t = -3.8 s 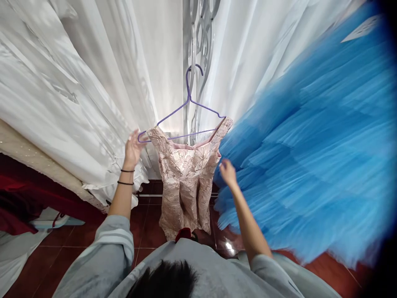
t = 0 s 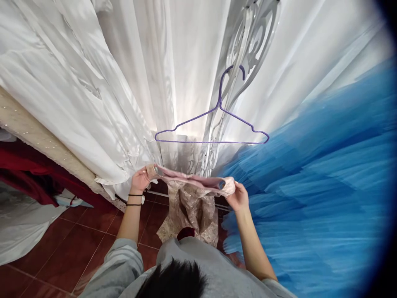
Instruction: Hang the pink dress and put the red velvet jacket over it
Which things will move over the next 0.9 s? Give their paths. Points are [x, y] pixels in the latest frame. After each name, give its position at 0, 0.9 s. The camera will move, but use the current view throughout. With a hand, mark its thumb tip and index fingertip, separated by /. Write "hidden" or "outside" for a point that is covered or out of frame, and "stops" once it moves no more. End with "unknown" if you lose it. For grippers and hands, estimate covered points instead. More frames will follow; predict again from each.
pink brocade dress: [191, 203] [189, 192]
left hand: [148, 170]/[151, 166] [172, 133]/[169, 132]
right hand: [230, 181]/[227, 181] [246, 170]/[249, 164]

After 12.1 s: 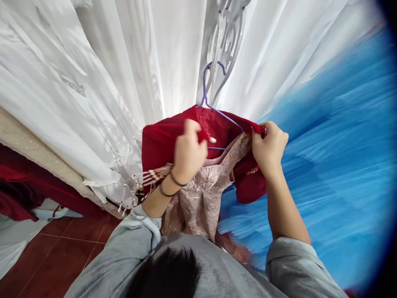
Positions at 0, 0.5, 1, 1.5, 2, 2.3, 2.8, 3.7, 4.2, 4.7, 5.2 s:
red velvet jacket: [177, 139] [189, 139] [187, 141] [183, 144] [193, 142] [192, 139] [201, 148] [201, 142] [206, 147] [201, 143] [201, 146]
left hand: [190, 135]/[191, 130] [157, 129]/[157, 127] [150, 146]/[146, 144] [139, 126]/[139, 134] [180, 124]/[182, 123] [241, 136]/[231, 138] [238, 112]/[238, 116] [236, 125]/[226, 123] [217, 128]/[207, 128] [230, 116]/[217, 122] [182, 140]/[184, 140]
right hand: [255, 128]/[253, 130] [246, 149]/[247, 141] [196, 134]/[198, 125] [183, 112]/[185, 117] [209, 147]/[209, 143] [233, 174]/[246, 168] [220, 179]/[214, 173] [234, 172]/[233, 167] [258, 150]/[259, 159] [253, 131]/[248, 124] [226, 154]/[231, 140]

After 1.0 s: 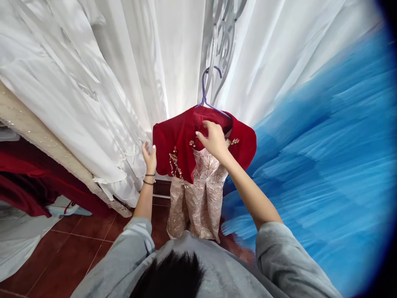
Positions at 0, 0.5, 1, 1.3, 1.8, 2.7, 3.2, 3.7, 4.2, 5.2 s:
red velvet jacket: [189, 141] [185, 143] [194, 142] [194, 139] [202, 146] [202, 142] [207, 147] [202, 143] [202, 146] [204, 147]
left hand: [155, 146]/[151, 144] [144, 127]/[144, 135] [182, 125]/[184, 124] [241, 136]/[231, 137] [237, 112]/[237, 116] [235, 124]/[225, 122] [217, 128]/[207, 128] [229, 116]/[217, 122] [184, 140]/[186, 140] [203, 129]/[208, 126]
right hand: [197, 134]/[199, 125] [185, 114]/[187, 118] [210, 146]/[211, 143] [234, 173]/[248, 167] [221, 176]/[215, 171] [235, 170]/[234, 166] [258, 149]/[260, 157] [252, 130]/[248, 124] [226, 152]/[231, 139] [188, 168]/[179, 158]

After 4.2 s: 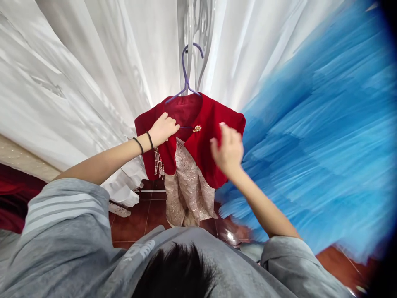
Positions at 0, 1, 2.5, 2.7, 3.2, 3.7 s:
left hand: [171, 133]/[174, 132] [189, 119]/[194, 115] [189, 147]/[184, 140] [189, 146]/[188, 145] [172, 129]/[168, 122] [160, 134]/[156, 122]
right hand: [215, 140]/[218, 126] [179, 162]/[168, 153] [210, 173]/[210, 175] [211, 175]/[212, 177] [222, 163]/[236, 160] [228, 131]/[237, 115]

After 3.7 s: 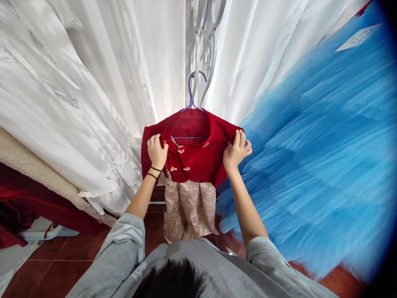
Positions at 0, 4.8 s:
red velvet jacket: [192, 152] [198, 222]

